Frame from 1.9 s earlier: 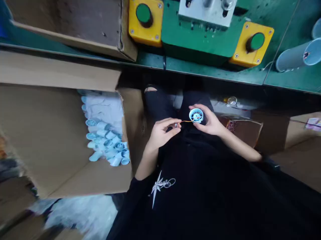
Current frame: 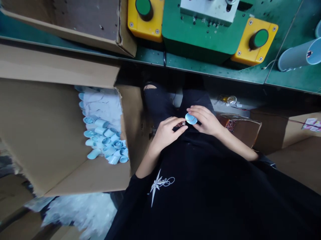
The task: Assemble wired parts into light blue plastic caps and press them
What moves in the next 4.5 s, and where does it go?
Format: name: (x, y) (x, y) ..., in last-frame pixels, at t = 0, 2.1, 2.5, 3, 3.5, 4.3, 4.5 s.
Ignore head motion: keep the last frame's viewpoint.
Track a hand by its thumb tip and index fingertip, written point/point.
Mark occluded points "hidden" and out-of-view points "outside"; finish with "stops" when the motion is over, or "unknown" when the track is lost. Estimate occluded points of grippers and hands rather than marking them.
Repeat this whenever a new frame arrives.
light blue plastic cap: hidden hidden hidden hidden (96, 126) (189, 124) (188, 123)
small part with red and white wires: hidden hidden (122, 105) hidden hidden (174, 128) (176, 129)
left hand: (186, 126)/(187, 121) (123, 105)/(123, 102) (122, 108)/(124, 107) unknown

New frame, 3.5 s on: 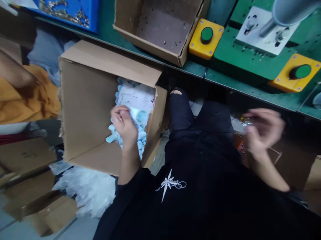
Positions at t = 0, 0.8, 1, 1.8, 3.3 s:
light blue plastic cap: (133, 115) (212, 132) (210, 131) (207, 131) (210, 130)
small part with red and white wires: hidden (198, 132) (199, 134) (197, 135) (207, 124)
left hand: (124, 110)/(130, 111) (197, 131)/(198, 133) (197, 133)/(196, 137) (195, 134)/(195, 138) (213, 130)/(206, 119)

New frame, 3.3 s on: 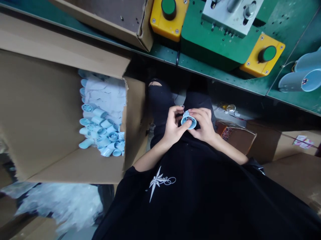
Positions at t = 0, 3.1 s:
left hand: (191, 122)/(184, 111) (135, 108)/(134, 107)
right hand: (186, 124)/(187, 115) (224, 104)/(224, 104)

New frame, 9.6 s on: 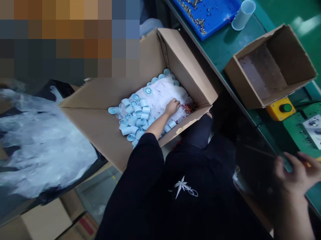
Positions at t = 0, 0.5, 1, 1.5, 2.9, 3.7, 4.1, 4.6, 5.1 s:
light blue plastic cap: hidden hidden (228, 170) (272, 205) (276, 192) (274, 192) (273, 191) (270, 191) (267, 185)
small part with white wire: hidden (176, 121) (223, 153) (257, 175) (270, 191) (266, 193) (264, 194) hidden hidden
left hand: (179, 104)/(179, 104) (176, 119)/(174, 121) (227, 149)/(229, 147) (255, 170)/(253, 171) (260, 182)/(274, 198) unknown
right hand: (269, 158)/(272, 153) (228, 155)/(226, 153) (226, 176)/(219, 148) (305, 229)/(285, 210) (269, 194)/(305, 193) (268, 195)/(296, 188) (263, 191)/(293, 187) (264, 188)/(288, 181) (263, 183)/(299, 179)

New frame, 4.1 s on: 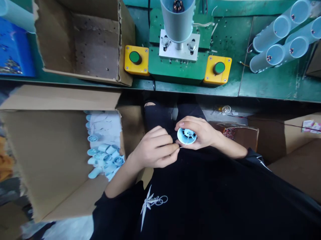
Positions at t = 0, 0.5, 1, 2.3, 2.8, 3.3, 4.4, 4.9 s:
light blue plastic cap: (187, 135) (187, 137) (187, 132) hidden hidden hidden (283, 67) (283, 67)
light blue plastic cap: (93, 138) (93, 138) (93, 138) (93, 138) (88, 135) hidden (178, 145) (194, 143)
small part with red and white wires: hidden hidden hidden hidden hidden (135, 127) hidden (174, 135)
left hand: (177, 145)/(174, 152) (178, 134)/(176, 141) (185, 132)/(182, 129) (97, 147)/(106, 133) (89, 133)/(90, 134) (138, 129)/(138, 129) (170, 129)/(176, 128) (167, 133)/(186, 117)
right hand: (177, 145)/(176, 127) (177, 142)/(171, 125) (177, 137)/(175, 115) unknown

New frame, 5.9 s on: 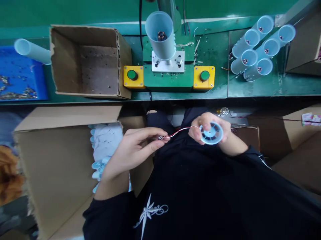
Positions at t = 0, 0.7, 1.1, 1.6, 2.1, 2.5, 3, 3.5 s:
light blue plastic cap: (211, 133) (192, 126) (190, 129) (189, 136) (203, 151) (209, 154) (189, 134) (187, 136)
small part with red and white wires: (170, 136) (183, 131) (183, 132) (171, 132) (175, 142) (183, 147) (178, 134) (184, 136)
left hand: (163, 139)/(168, 135) (174, 138)/(180, 133) (173, 142)/(179, 136) (164, 140)/(166, 137) (163, 139)/(170, 143) (175, 143)/(172, 145) (173, 136)/(174, 135) (182, 137)/(184, 136)
right hand: (231, 144)/(208, 129) (181, 138)/(185, 113) (181, 141)/(182, 119) (190, 136)/(189, 142) (193, 150)/(199, 154) (197, 151)/(202, 155) (190, 158)/(186, 125) (187, 162)/(185, 125)

